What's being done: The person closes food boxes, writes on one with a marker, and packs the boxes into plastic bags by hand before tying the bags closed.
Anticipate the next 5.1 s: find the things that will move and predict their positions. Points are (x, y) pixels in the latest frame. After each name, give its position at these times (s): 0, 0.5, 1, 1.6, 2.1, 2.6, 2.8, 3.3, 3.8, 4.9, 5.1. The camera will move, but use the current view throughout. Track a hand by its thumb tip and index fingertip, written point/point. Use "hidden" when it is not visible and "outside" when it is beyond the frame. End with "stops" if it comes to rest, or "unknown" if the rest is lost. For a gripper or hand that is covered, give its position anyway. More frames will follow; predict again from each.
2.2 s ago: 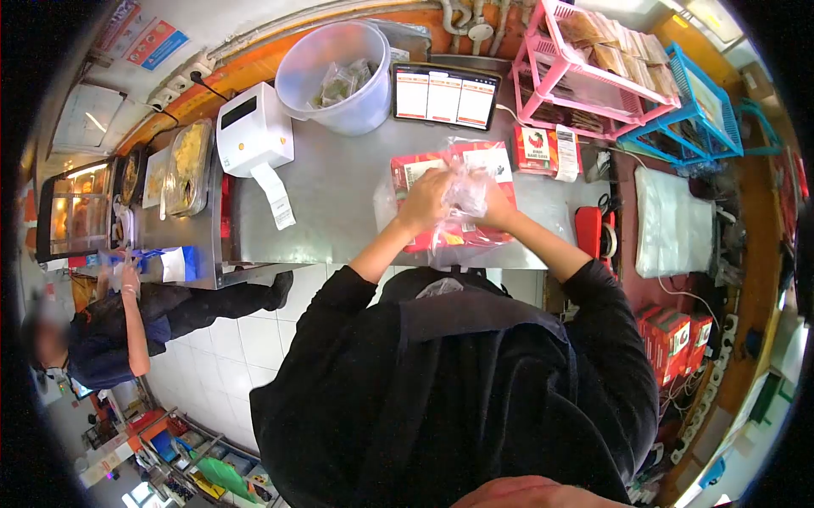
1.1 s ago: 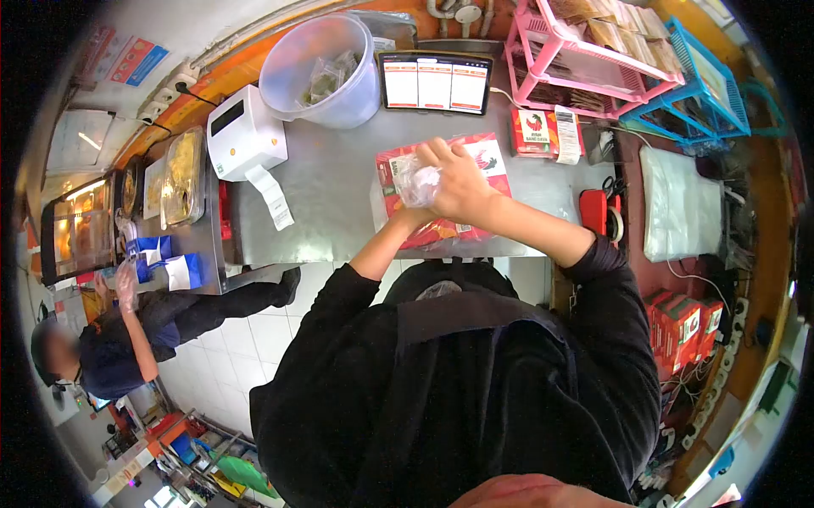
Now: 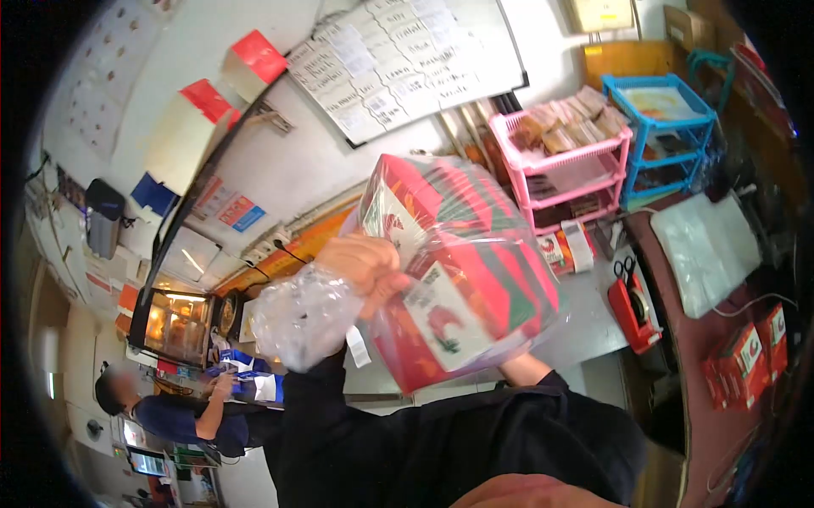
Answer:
clear bag packed with red food boxes: (452, 273) (434, 210) (390, 257) (476, 317) (483, 315) (472, 320) stops
left hand: (405, 268)/(372, 280) (330, 155)/(326, 153) (366, 192)/(359, 181) (458, 287)/(459, 289) (458, 294)/(447, 293) (450, 313)/(452, 298) (439, 304)/(447, 294) (450, 299)/(455, 291) (451, 311)/(448, 303) (448, 319)/(451, 312) (447, 309)/(445, 304)
right hand: (489, 292)/(473, 271) (504, 310)/(526, 204) (403, 356)/(380, 342) (624, 240)/(617, 236) (621, 229)/(620, 228) (519, 253)/(512, 248) (471, 300)/(460, 296) (451, 315)/(452, 306) (462, 299)/(460, 297) (460, 305)/(459, 306) (459, 312)/(457, 314)

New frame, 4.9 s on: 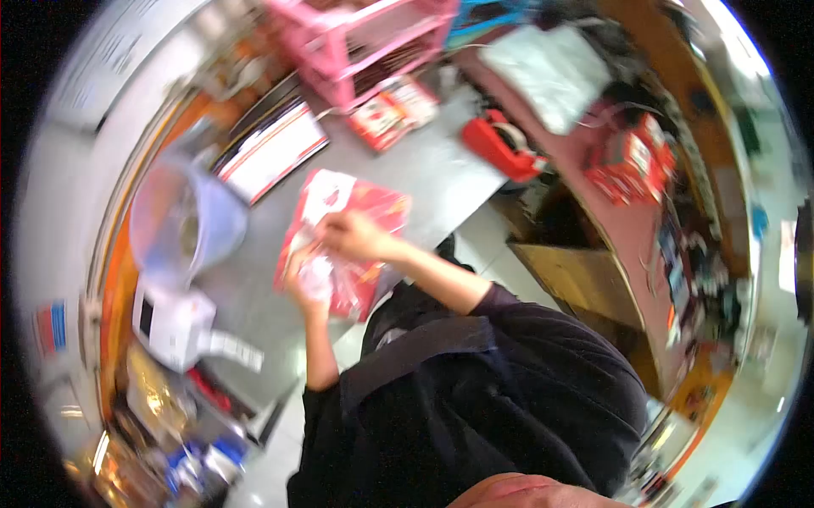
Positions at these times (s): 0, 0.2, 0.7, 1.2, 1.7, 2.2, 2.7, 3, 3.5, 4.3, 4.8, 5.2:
clear bag packed with red food boxes: (343, 244) (341, 241) (435, 230) (680, 249) (659, 250) (667, 243) stops
stack of red food boxes: (621, 169) (621, 169) (621, 169) (621, 169) (634, 183) (624, 170) stops
clear plastic bag: hidden hidden hidden hidden hidden (609, 74) (573, 74) (598, 74) (607, 14) (399, 173) (365, 236) (343, 249)
clear plastic bag: hidden hidden hidden hidden hidden hidden hidden hidden (576, 4) (516, 21) (546, 48) (549, 61)
left hand: (317, 258)/(315, 249) (307, 248)/(300, 243) (499, 243)/(511, 223) (728, 265)/(732, 266) (655, 182)/(663, 137) (620, 112)/(625, 99) (540, 81)/(539, 77) (574, 49)/(569, 47) outside (327, 258)/(336, 250) (284, 298)/(277, 305) (351, 246)/(345, 252)
right hand: (324, 235)/(322, 236) (331, 244)/(329, 248) (487, 247)/(483, 211) (699, 262)/(709, 261) (694, 264)/(692, 266) (691, 252)/(696, 248) (707, 246)/(711, 240) (716, 238)/(718, 233) (636, 120)/(624, 103) (594, 30)/(599, 39) (551, 64)/(553, 56) (388, 204)/(390, 190)

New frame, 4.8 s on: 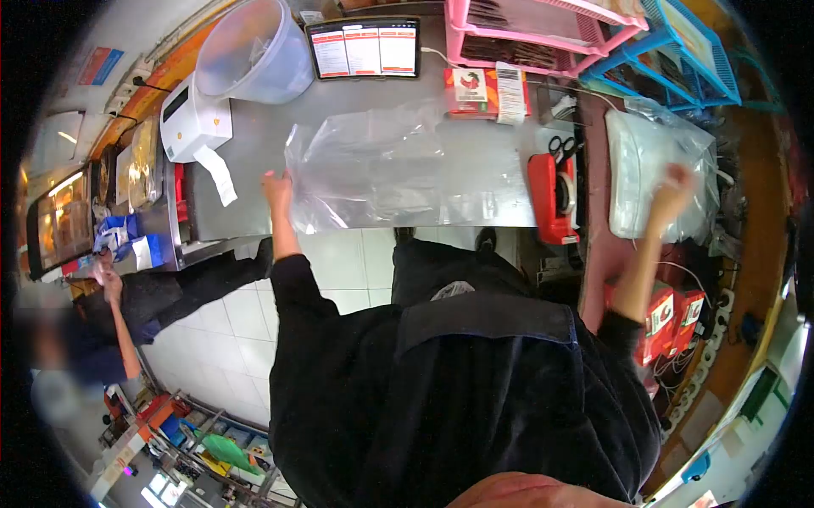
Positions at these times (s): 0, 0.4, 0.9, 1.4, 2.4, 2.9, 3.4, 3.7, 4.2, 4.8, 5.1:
clear plastic bag: (382, 171) (351, 166) (352, 183) (371, 173) (360, 219) (340, 202) (367, 181) (373, 186) (392, 173) (394, 181) (408, 157)
clear plastic bag: (668, 159) (660, 175) stops
left hand: (282, 168)/(273, 169) (359, 169)/(352, 170) (401, 174)/(400, 185) (270, 152)/(267, 146) (272, 233)/(292, 222) (270, 180)/(272, 168) (306, 215)/(294, 167) (313, 212)/(305, 171) (333, 195)/(342, 166) (359, 189)/(370, 156) (517, 242)/(527, 215)
right hand: (655, 169)/(664, 165) (419, 161)/(432, 152) (388, 185)/(399, 182) (514, 220)/(524, 216) (485, 142)/(498, 142) (427, 219)/(415, 192) (463, 183)/(461, 160) (443, 180)/(441, 166) (447, 169)/(448, 154) (422, 174)/(421, 148) (673, 336)/(674, 338)

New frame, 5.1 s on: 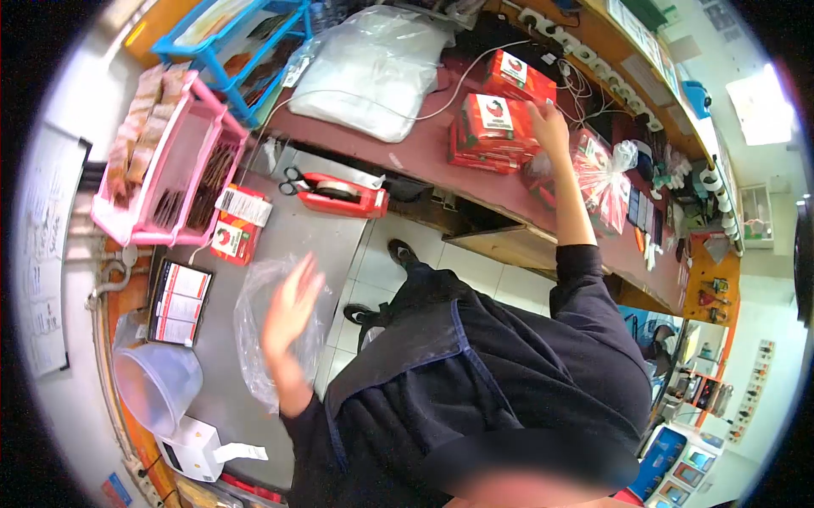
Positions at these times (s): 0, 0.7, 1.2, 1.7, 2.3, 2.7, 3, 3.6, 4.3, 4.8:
stack of red food boxes: (493, 131) (499, 133) (434, 169) (265, 325) (273, 309) stops
stack of red food boxes: (520, 80) (520, 80) (520, 80) (520, 80) (520, 80) (520, 80) (520, 99) (468, 116) (239, 426) (253, 377)
left hand: (325, 284)/(315, 259) (473, 89)/(484, 106) (365, 126)/(385, 130) unknown
right hand: (517, 107)/(524, 104) (542, 127)/(519, 127) (513, 152)/(475, 156) (319, 320)/(297, 315) (455, 212)/(458, 198) (568, 88)/(555, 97) (557, 114)/(531, 111) (539, 148)/(493, 135) (299, 417)/(277, 402) (305, 389)/(297, 373)

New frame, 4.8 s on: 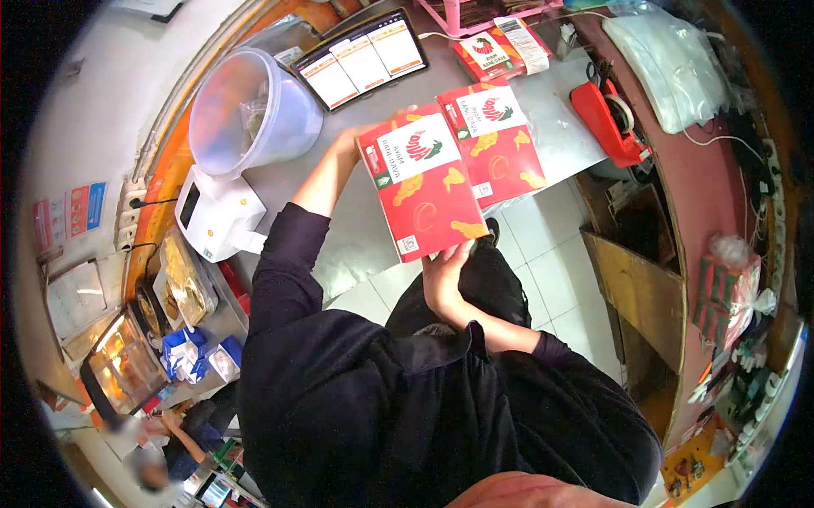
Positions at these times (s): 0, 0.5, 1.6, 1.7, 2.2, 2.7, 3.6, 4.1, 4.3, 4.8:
clear plastic bag: hidden hidden (445, 221) (446, 222) (448, 219) (454, 212) (506, 201) (514, 197) (526, 179) (526, 173)
left hand: (386, 107)/(421, 118) (387, 129)/(401, 129) (421, 240)/(421, 228) (422, 245)/(427, 231) (434, 250)/(434, 240) (532, 195)/(550, 150) (519, 186)/(539, 141) (522, 180)/(535, 135) (522, 180)/(535, 138) (525, 188)/(538, 142)
right hand: (471, 242)/(455, 220) (466, 236)/(438, 219) (451, 240)/(442, 226) (448, 236)/(442, 223) (457, 243)/(448, 230) (470, 230)/(464, 211) (526, 224)/(532, 203) (539, 174)/(530, 164) (563, 175)/(557, 168) (559, 192)/(550, 189)

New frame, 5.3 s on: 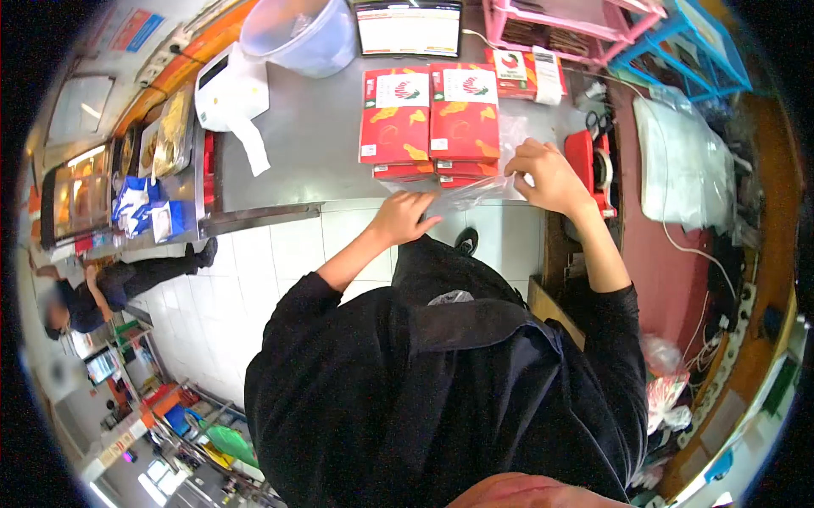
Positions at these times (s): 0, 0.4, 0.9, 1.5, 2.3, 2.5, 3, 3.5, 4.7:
stack of red food boxes: (464, 117) (464, 117) (455, 119) (456, 103) (484, 119) (476, 106) (474, 105) (471, 98) (465, 109)
clear plastic bag: (464, 190) (428, 190) (371, 146) (375, 132) (443, 81) (441, 85) (447, 75) (446, 75) (442, 97)
left hand: (435, 216)/(435, 191) (361, 169)/(351, 171) (361, 130)/(364, 122) (378, 109)/(377, 107) (414, 88)/(428, 82) (417, 94)/(425, 94) (424, 74)/(438, 63) (425, 77)/(436, 69) (352, 64)/(344, 56)
right hand: (521, 182)/(515, 174) (400, 93)/(394, 73) (382, 100)/(384, 84) (386, 103)/(385, 84) (456, 80)/(458, 90) (438, 82)/(434, 92) (442, 89)/(438, 91) (465, 74)/(459, 72) (524, 94)/(526, 93)

